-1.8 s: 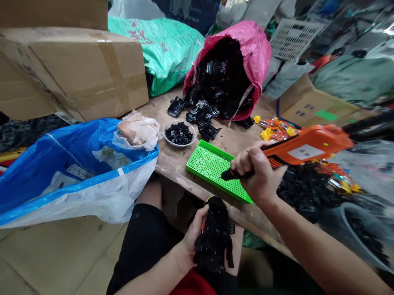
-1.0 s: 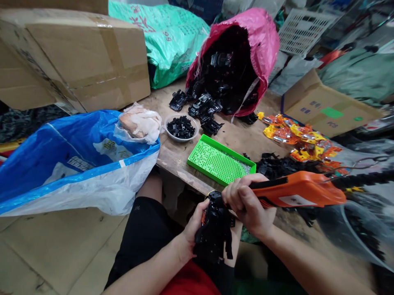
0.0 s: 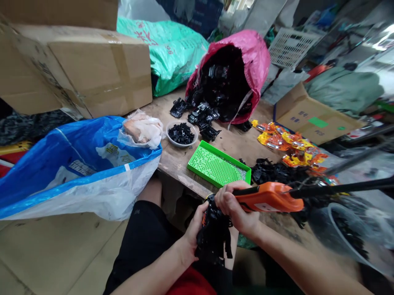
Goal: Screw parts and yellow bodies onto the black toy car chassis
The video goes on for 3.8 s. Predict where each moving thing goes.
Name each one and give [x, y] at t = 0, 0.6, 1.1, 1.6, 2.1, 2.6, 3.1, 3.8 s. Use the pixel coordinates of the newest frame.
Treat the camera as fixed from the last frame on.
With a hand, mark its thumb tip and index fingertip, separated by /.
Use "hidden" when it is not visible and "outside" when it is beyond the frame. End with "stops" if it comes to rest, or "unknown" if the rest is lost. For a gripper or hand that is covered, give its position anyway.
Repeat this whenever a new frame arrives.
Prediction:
orange electric screwdriver: [255, 199] [251, 188] [287, 162] [249, 145] [246, 145] [246, 145] [260, 145] [287, 204]
right hand: [224, 192]/[228, 196] [223, 184]/[226, 187] [250, 154]/[253, 157] [231, 139]/[235, 142] [227, 140]/[230, 143] [227, 140]/[229, 144] [237, 139]/[242, 142] [250, 196]/[253, 201]

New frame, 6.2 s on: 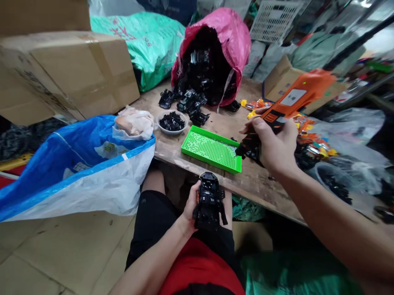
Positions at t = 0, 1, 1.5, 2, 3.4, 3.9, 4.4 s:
orange electric screwdriver: [283, 108] [271, 86] [262, 86] [269, 89] [272, 95] [254, 89] [254, 89]
toy car with black chassis and yellow body: [209, 201] [202, 204] [201, 205] [202, 206] [203, 207] [203, 207] [200, 204]
left hand: [200, 181]/[219, 188] [195, 183]/[214, 190] [191, 182]/[213, 188] [192, 182]/[213, 189] [195, 182]/[215, 184] [195, 182]/[216, 185] [190, 184]/[209, 189]
right hand: [254, 119]/[256, 116] [230, 123]/[232, 119] [216, 136]/[218, 130] [222, 139]/[225, 134] [225, 138]/[227, 141] [232, 145]/[228, 145] [232, 147]/[229, 147]

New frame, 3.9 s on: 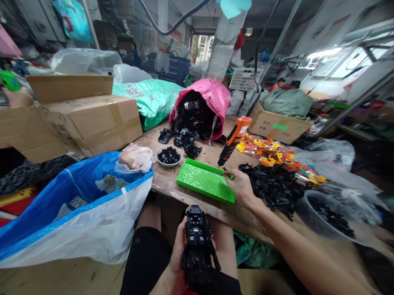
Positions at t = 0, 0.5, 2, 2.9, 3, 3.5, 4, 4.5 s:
toy car with black chassis and yellow body: [198, 244] [196, 242] [199, 243] [181, 228] [180, 229] [191, 210] [190, 214] [186, 209]
left hand: [189, 215]/[210, 219] [185, 218]/[204, 223] [188, 218]/[209, 223] [169, 208]/[187, 207] [168, 208]/[188, 207] [177, 213]/[181, 208] [179, 217]/[178, 216] [177, 218]/[175, 218]
right hand: [224, 176]/[221, 176] [224, 178]/[223, 178] [199, 209]/[193, 205] [198, 264]/[189, 245] [197, 259]/[186, 242] [208, 224]/[208, 212] [210, 213]/[208, 208] [204, 205]/[204, 203]

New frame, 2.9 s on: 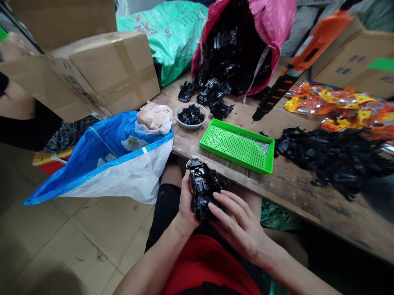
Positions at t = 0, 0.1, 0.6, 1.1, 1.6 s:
toy car with black chassis and yellow body: [203, 189] [202, 190] [215, 173] [213, 177] [209, 172]
left hand: [190, 169]/[210, 169] [189, 169]/[211, 170] [200, 175]/[204, 170] [202, 179]/[199, 177] [200, 180]/[196, 179]
right hand: [219, 220]/[212, 206] [218, 217]/[209, 203] [235, 190]/[235, 177] [240, 178]/[235, 173] [233, 170]/[231, 168]

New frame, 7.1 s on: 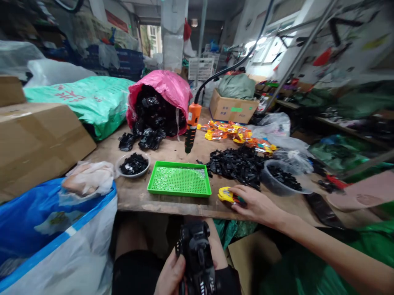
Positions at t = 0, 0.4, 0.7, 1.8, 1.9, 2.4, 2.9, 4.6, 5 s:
black toy car chassis: [197, 258] [193, 250] [196, 251] [211, 250] [210, 250] [207, 250] [204, 249] [178, 271] [183, 267]
yellow and orange toy car body: [231, 197] [214, 239] [207, 237] [220, 233] [219, 232] [217, 235] [214, 232] [175, 248] [176, 255]
left hand: [182, 252]/[192, 237] [187, 247]/[192, 230] [194, 255]/[196, 230] [210, 268]/[209, 243] [210, 268]/[208, 245] [201, 271]/[206, 247] [208, 267]/[203, 242] unknown
right hand: [235, 204]/[228, 192] [211, 259]/[211, 222] [204, 252]/[204, 218] [215, 236]/[210, 232] [212, 236]/[208, 234] [206, 230]/[206, 231] [206, 228]/[204, 228] [198, 237]/[184, 243] [205, 234]/[199, 236]

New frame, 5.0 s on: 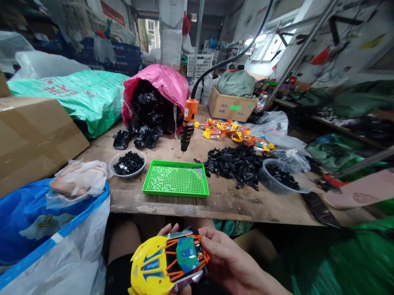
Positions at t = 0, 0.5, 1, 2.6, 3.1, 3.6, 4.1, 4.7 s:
black toy car chassis: [179, 275] [203, 241] [190, 262] hidden [203, 237] [204, 230] [206, 225] [206, 226]
yellow and orange toy car body: [171, 261] [204, 252] [192, 273] hidden [202, 240] [204, 233] [208, 227] [208, 228]
small black plastic part: hidden hidden hidden hidden hidden [231, 147] [211, 207] [204, 210]
right hand: [202, 239]/[195, 240] [215, 226]/[212, 219] [189, 260]/[190, 248] [214, 146]/[215, 144] unknown

